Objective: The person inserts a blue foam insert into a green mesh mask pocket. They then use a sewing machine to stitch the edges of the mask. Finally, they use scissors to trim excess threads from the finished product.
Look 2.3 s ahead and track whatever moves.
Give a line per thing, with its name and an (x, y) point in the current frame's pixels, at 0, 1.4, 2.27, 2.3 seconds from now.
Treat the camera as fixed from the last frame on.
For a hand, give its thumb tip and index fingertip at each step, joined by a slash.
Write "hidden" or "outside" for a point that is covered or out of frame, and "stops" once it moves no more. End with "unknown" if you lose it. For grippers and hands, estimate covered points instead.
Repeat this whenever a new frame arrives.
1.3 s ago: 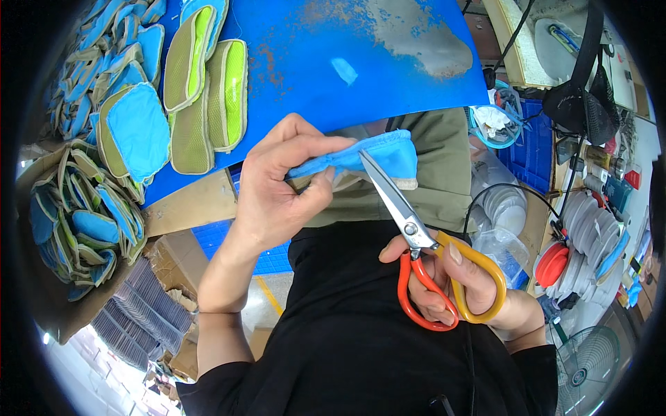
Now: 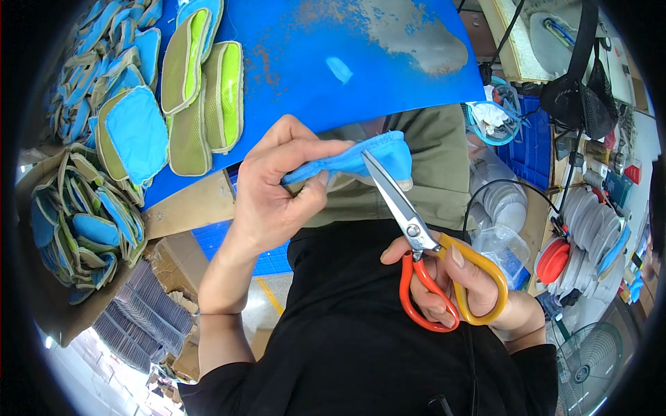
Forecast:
blue fabric pouch with beige trim: (350, 161) (363, 137) (371, 130) (372, 131)
scissors with red and yellow handles: (418, 238) (413, 49) stops
left hand: (315, 176)/(345, 148) (360, 144)/(364, 131) (370, 137)/(370, 123) (368, 137)/(367, 122)
right hand: (453, 241)/(387, 259) (409, 136)/(396, 124) (401, 122)/(404, 117) (398, 119)/(402, 114)

